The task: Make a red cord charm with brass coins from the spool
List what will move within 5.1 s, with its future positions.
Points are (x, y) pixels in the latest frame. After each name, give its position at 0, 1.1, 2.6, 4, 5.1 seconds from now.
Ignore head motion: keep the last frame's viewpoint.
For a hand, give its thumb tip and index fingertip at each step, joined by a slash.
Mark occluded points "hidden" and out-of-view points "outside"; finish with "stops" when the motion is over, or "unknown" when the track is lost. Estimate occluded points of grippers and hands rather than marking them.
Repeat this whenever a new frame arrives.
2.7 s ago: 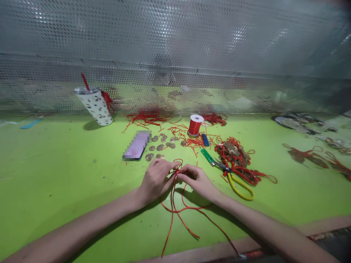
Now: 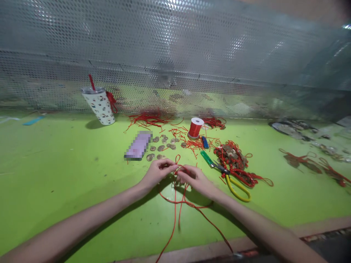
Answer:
knotted red cord with loop: (177, 168) (183, 174) (164, 153) (174, 161) (182, 162)
left hand: (181, 167)/(178, 169) (187, 177)/(181, 181) (168, 148)/(164, 153) (176, 160)/(175, 162) (180, 167)/(180, 161)
right hand: (177, 173)/(175, 177) (180, 168)/(186, 178) (168, 259)/(177, 248) (174, 164)/(174, 171) (183, 155)/(182, 161)

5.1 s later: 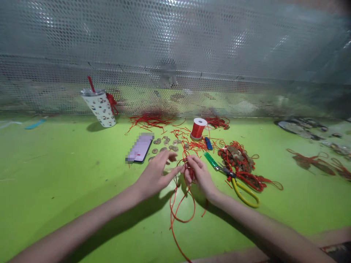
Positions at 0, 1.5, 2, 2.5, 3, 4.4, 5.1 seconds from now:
knotted red cord with loop: (185, 165) (178, 163) (178, 164) (174, 161) (174, 161) (181, 166) (179, 169)
left hand: (184, 171)/(183, 165) (181, 166)/(178, 166) (182, 167)/(178, 170) (178, 162)/(173, 165) (178, 164)/(175, 165) (174, 164)/(173, 166) (183, 174)/(179, 176)
right hand: (187, 158)/(185, 164) (181, 164)/(182, 160) (181, 168)/(180, 168) (201, 148)/(200, 149) (204, 167)/(208, 171) (181, 165)/(183, 172) (180, 171)/(182, 173)

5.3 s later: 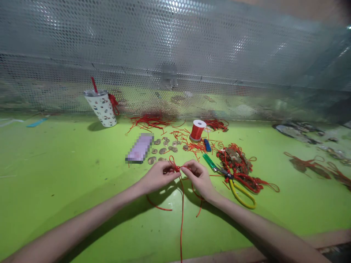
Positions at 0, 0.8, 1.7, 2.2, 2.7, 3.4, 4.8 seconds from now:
left hand: (182, 173)/(179, 175) (179, 166)/(179, 170) (183, 170)/(179, 173) (181, 167)/(176, 172) stops
right hand: (181, 168)/(183, 170) (185, 164)/(184, 169) (177, 174)/(177, 180) (181, 169)/(181, 172) (186, 162)/(187, 168) (185, 164)/(186, 171) (181, 164)/(182, 170)

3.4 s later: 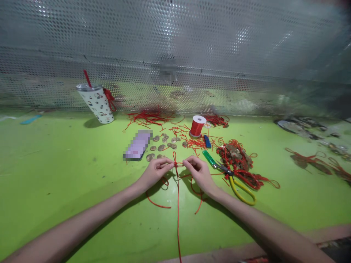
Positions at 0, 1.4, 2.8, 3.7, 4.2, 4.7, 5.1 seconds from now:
left hand: (177, 165)/(175, 167) (178, 165)/(175, 168) (178, 165)/(182, 162) (179, 166)/(174, 165) (177, 165)/(176, 162) (176, 165)/(177, 161) (176, 164)/(173, 163)
right hand: (184, 161)/(185, 168) (180, 161)/(181, 167) (177, 167)/(176, 165) (184, 162)/(184, 157) (179, 167)/(179, 163) (179, 167)/(176, 164) (180, 167)/(177, 166)

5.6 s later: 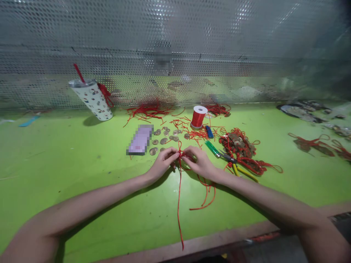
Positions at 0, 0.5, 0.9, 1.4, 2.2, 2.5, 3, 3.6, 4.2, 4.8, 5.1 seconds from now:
left hand: (182, 154)/(181, 157) (183, 155)/(181, 157) (181, 154)/(176, 152) (181, 155)/(179, 154) (181, 156)/(179, 157) (179, 153)/(177, 155) (179, 150)/(174, 151) (152, 165)/(149, 169) (162, 172)/(165, 161) (183, 159)/(180, 162) (182, 155)/(179, 159)

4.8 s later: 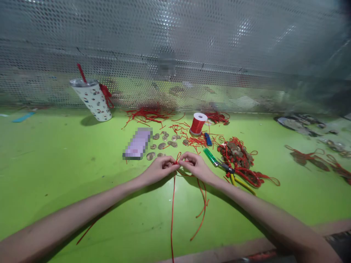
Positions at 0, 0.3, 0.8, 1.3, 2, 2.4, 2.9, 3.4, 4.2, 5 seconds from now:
knotted red cord with loop: (177, 163) (175, 159) (174, 156) (176, 154) (175, 156) (178, 158) (177, 158) stops
left hand: (180, 166)/(177, 169) (180, 162)/(176, 166) (180, 157)/(175, 161) (177, 155)/(174, 156) (179, 159)/(175, 159) (179, 160)/(177, 159) (177, 158)/(176, 160) (181, 162)/(178, 164) (182, 163)/(177, 164) (182, 164)/(176, 164)
right hand: (178, 162)/(179, 164) (178, 161)/(179, 163) (180, 156)/(182, 159) (184, 153)/(185, 156) (184, 153)/(184, 157) (180, 158)/(180, 160) stops

